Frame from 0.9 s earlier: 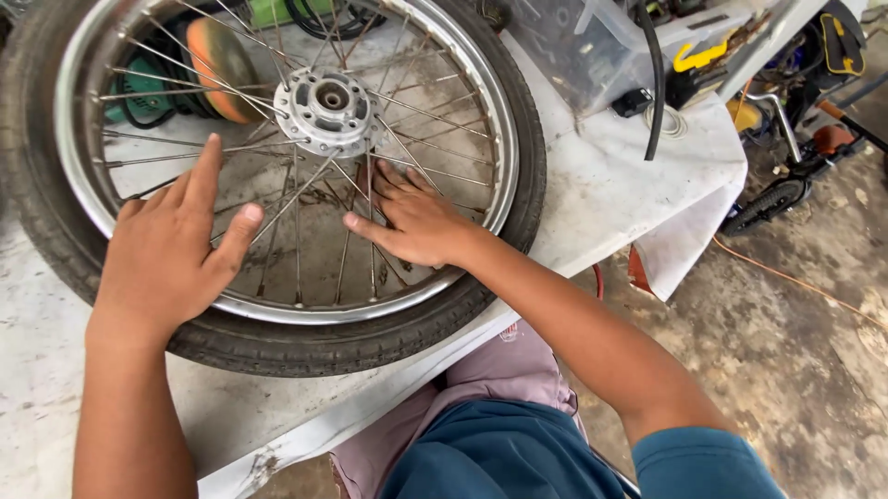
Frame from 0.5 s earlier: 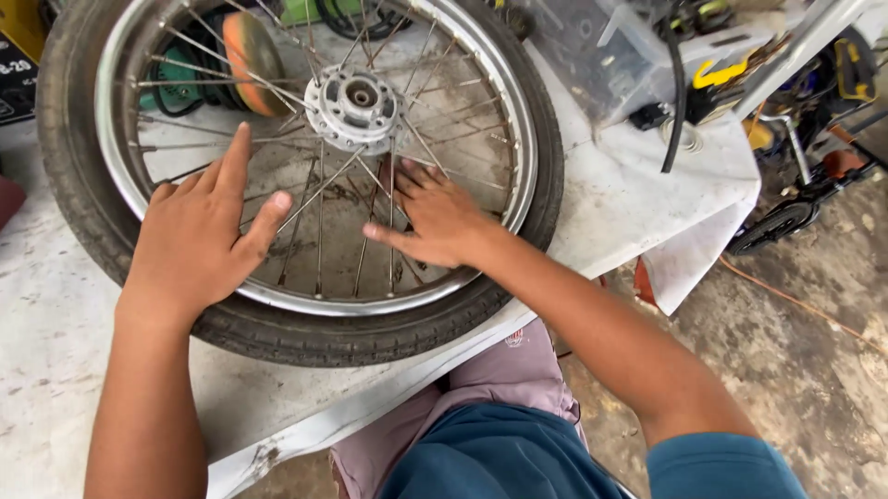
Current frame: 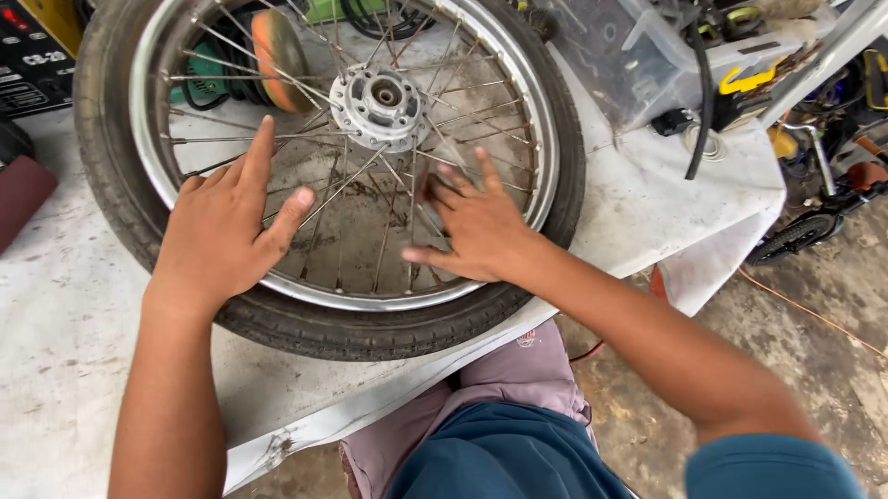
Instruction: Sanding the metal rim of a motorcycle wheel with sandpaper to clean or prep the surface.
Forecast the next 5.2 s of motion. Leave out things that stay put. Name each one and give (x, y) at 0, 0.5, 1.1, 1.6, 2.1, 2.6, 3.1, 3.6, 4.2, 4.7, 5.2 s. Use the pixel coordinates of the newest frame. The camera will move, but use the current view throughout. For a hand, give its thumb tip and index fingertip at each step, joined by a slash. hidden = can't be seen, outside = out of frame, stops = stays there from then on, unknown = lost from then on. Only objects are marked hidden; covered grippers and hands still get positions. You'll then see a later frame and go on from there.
maroon sandpaper piece with gray backing: (433, 191) (421, 194) (449, 212) (599, 128) (476, 152) (467, 179) (487, 166) (509, 182) (489, 151) (477, 145) (511, 174)
right hand: (402, 256)/(423, 197) (398, 247)/(424, 207) (475, 263)/(450, 241) (575, 171)/(581, 168) (457, 203)/(442, 152) (447, 224)/(445, 156) (447, 244)/(447, 171) (493, 253)/(475, 208) (448, 211)/(467, 149) (451, 206)/(458, 161) (522, 244)/(491, 202)

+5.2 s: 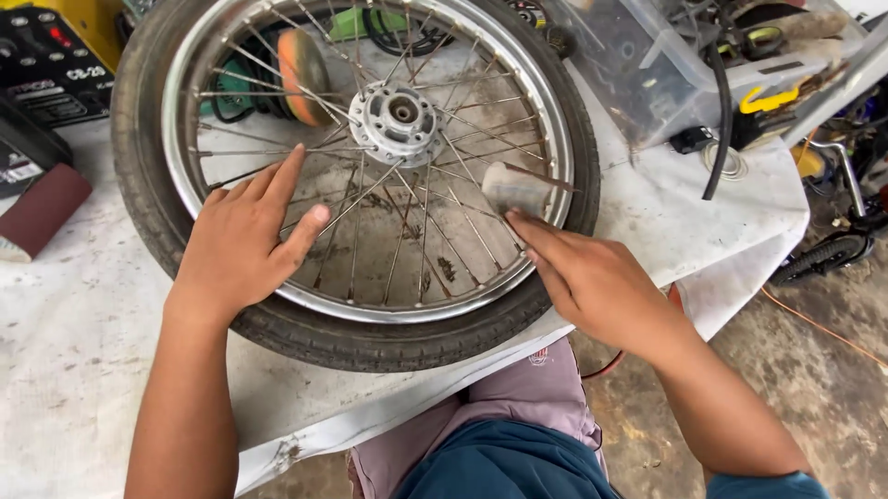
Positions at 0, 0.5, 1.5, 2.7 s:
maroon sandpaper piece with gray backing: (522, 190) (453, 214) (458, 221) (435, 169)
right hand: (531, 259)/(501, 218) (432, 320)/(428, 255) (470, 277)/(439, 256) (431, 247)/(418, 223)

